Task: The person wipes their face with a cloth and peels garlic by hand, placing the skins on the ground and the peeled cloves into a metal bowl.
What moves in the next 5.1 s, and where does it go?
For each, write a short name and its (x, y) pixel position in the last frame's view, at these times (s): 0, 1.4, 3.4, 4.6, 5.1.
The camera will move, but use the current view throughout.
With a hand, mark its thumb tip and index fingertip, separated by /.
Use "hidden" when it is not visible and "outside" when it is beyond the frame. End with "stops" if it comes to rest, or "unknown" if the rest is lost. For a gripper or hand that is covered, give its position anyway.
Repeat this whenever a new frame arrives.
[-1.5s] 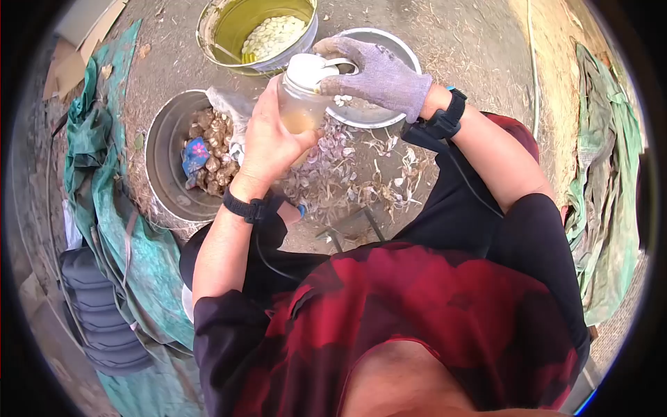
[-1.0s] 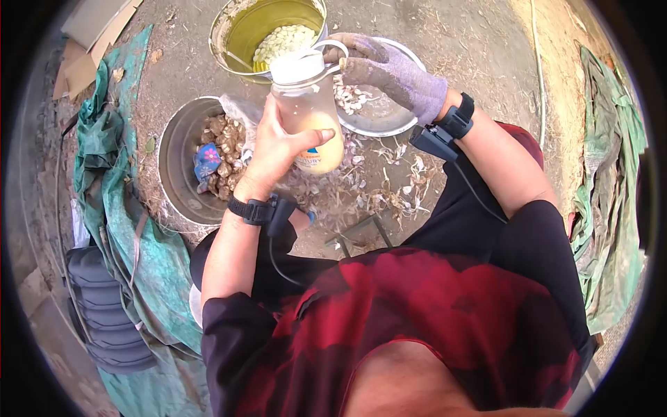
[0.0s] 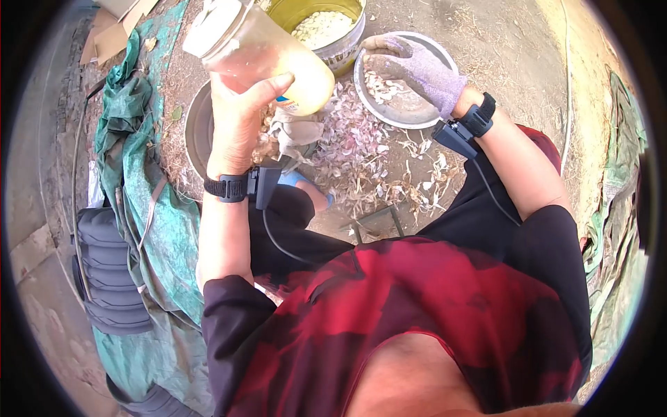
clear drink bottle with white lid: (263, 56) (244, 183) hidden hidden hidden
blue floral cloth glove: (232, 132) (232, 132) (239, 175) (356, 102) (387, 74)
left hand: (285, 79)/(258, 38) (254, 178)/(237, 184) (238, 163)/(242, 150) (345, 98)/(345, 79) (356, 97)/(341, 69)
right hand: (373, 65)/(364, 50) (359, 109)/(365, 101) (386, 140)/(386, 127) (394, 94)/(391, 78) (406, 71)/(407, 63)

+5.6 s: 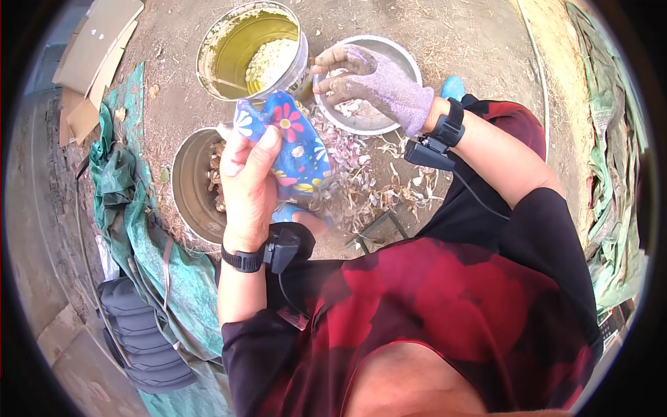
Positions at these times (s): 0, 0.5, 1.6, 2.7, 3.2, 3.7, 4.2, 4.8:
blue floral cloth glove: (289, 141) (395, 341) (436, 372) hidden (384, 341) (446, 364) (197, 334) (355, 176)
left hand: (272, 134)/(271, 108) (304, 328)/(340, 313) (338, 374)/(355, 354) (344, 269)/(352, 256) (347, 347)/(349, 326) (368, 381)/(427, 363) (224, 337)/(266, 347) (334, 180)/(342, 132)
right hand: (334, 92)/(321, 71) (332, 109)/(324, 104) (328, 123)/(322, 117) (328, 122)/(324, 117) (327, 125)/(324, 123) (328, 131)/(323, 124) (329, 126)/(327, 122) (329, 127)/(327, 115)

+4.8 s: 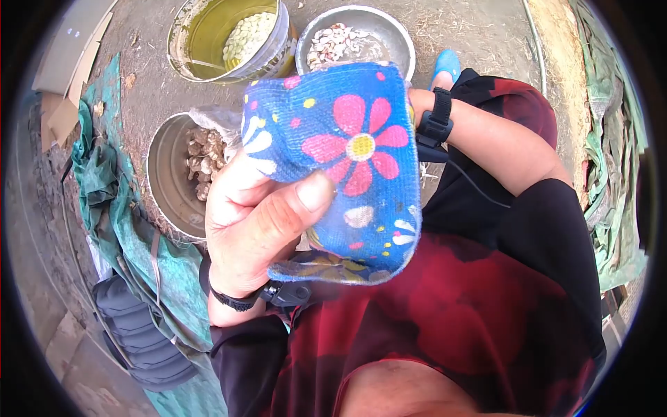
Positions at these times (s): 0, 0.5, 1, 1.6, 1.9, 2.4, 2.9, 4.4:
blue floral cloth glove: (344, 162) (492, 371) (367, 343) (446, 382) (213, 262) (193, 170) stops
left hand: (314, 186)/(325, 114) (324, 401)/(378, 376) (320, 387)/(300, 371) outside/(366, 407) (159, 310)/(148, 262) (166, 191)/(152, 178) (272, 222)/(269, 182) (278, 163)/(278, 142)
right hand: (312, 104)/(309, 91) (311, 107)/(306, 99) (314, 108)/(308, 103) (307, 108)/(304, 103) (308, 111)/(302, 106) (332, 86)/(326, 82) outside outside

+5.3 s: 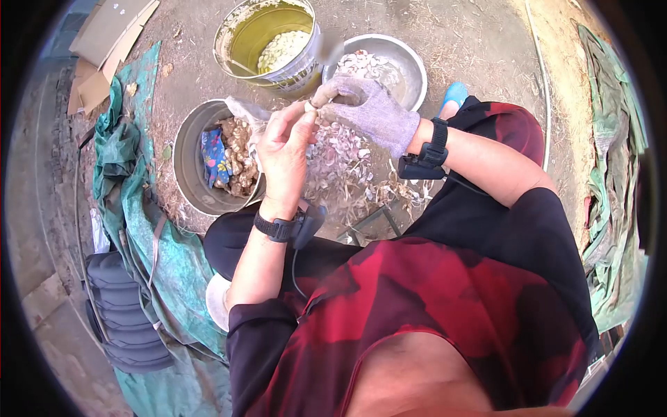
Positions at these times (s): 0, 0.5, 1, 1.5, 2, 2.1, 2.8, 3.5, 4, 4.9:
single garlic clove: (311, 105) (311, 108) (319, 111) (295, 116) (314, 125) (316, 123) (309, 119) (298, 112) hidden hidden
left hand: (312, 115)/(311, 105) (305, 120)/(303, 109) (314, 125)/(314, 112) (294, 125)/(293, 114) (314, 136)/(310, 124) (315, 136)/(313, 124) (306, 126)/(302, 114) (289, 113)/(296, 108) (268, 56)/(255, 44) (318, 141)/(320, 121)
right hand: (326, 113)/(318, 104) (325, 111)/(314, 113) (325, 116)/(326, 122) (322, 127)/(322, 126) (322, 120)/(318, 126) (324, 121)/(322, 128) (322, 117)/(320, 128) (325, 133)/(321, 137) (367, 183)/(366, 172) (334, 92)/(352, 78)

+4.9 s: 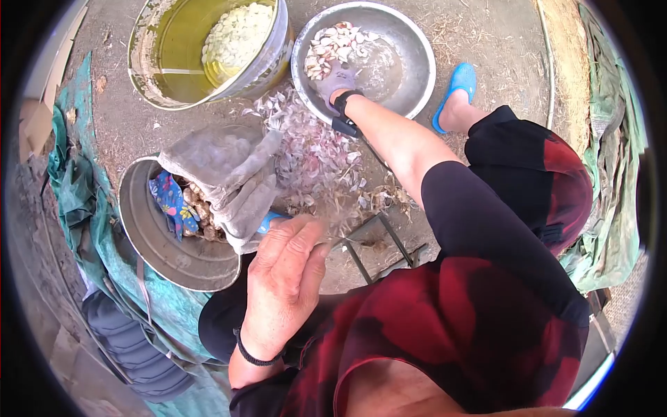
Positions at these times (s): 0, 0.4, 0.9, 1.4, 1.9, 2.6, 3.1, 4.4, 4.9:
handful of unpeeled garlic cloves: hidden (329, 74) (348, 70) (358, 70) (329, 156) (334, 142) (352, 188) (369, 180) (362, 208)
single garlic clove: hidden hidden hidden hidden hidden (291, 154) (294, 176) (286, 210) (302, 195)
left hand: (320, 250)/(321, 224) (327, 241)/(331, 214) (336, 238)/(340, 217) (325, 202)/(318, 175) (292, 166)/(286, 152) (275, 159)/(277, 138) (280, 184)/(283, 162) (281, 221)/(275, 193) (301, 215)/(292, 201)
right hand: (310, 85)/(332, 62) (322, 80)/(331, 64) (363, 51)/(346, 49) (358, 49)/(344, 48) (332, 118)/(309, 138) (328, 139)/(308, 129) (329, 156)/(313, 169) (345, 156)/(335, 151) (338, 177)/(321, 186)

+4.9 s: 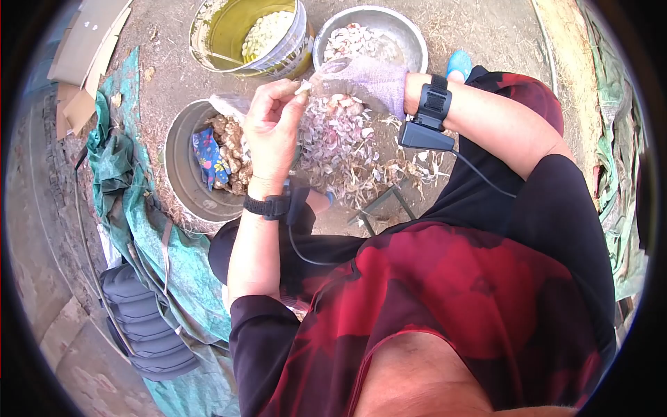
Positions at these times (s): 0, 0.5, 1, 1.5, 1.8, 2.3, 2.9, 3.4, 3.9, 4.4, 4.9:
handful of unpeeled garlic cloves: (345, 103) (345, 104) (343, 105) (346, 103) (345, 103) (338, 101) (343, 113) (341, 111) (341, 116) stops
single garlic clove: (303, 88) (301, 88) (300, 92) (305, 92) (305, 89) (256, 73) hidden hidden hidden hidden hidden
single garlic clove: hidden hidden hidden hidden hidden hidden hidden (324, 109) (304, 105) (311, 107) (317, 107)
left hand: (302, 98)/(296, 86) (292, 95)/(296, 82) (299, 98)/(294, 90) (303, 98)/(298, 91) (298, 93)/(300, 84) (257, 76)/(266, 67) (295, 95)/(291, 86) (325, 117)/(322, 107) (300, 111)/(295, 102) (309, 114)/(305, 102) (316, 117)/(314, 107)
right hand: (326, 78)/(317, 88) (327, 85)/(311, 87) (324, 82)/(316, 90) (327, 93)/(317, 84) (325, 86)/(316, 86) (335, 79)/(315, 81) (326, 85)/(319, 103) (319, 83)/(313, 100) (322, 91)/(314, 106) (325, 97)/(323, 111) (326, 100)/(330, 113)

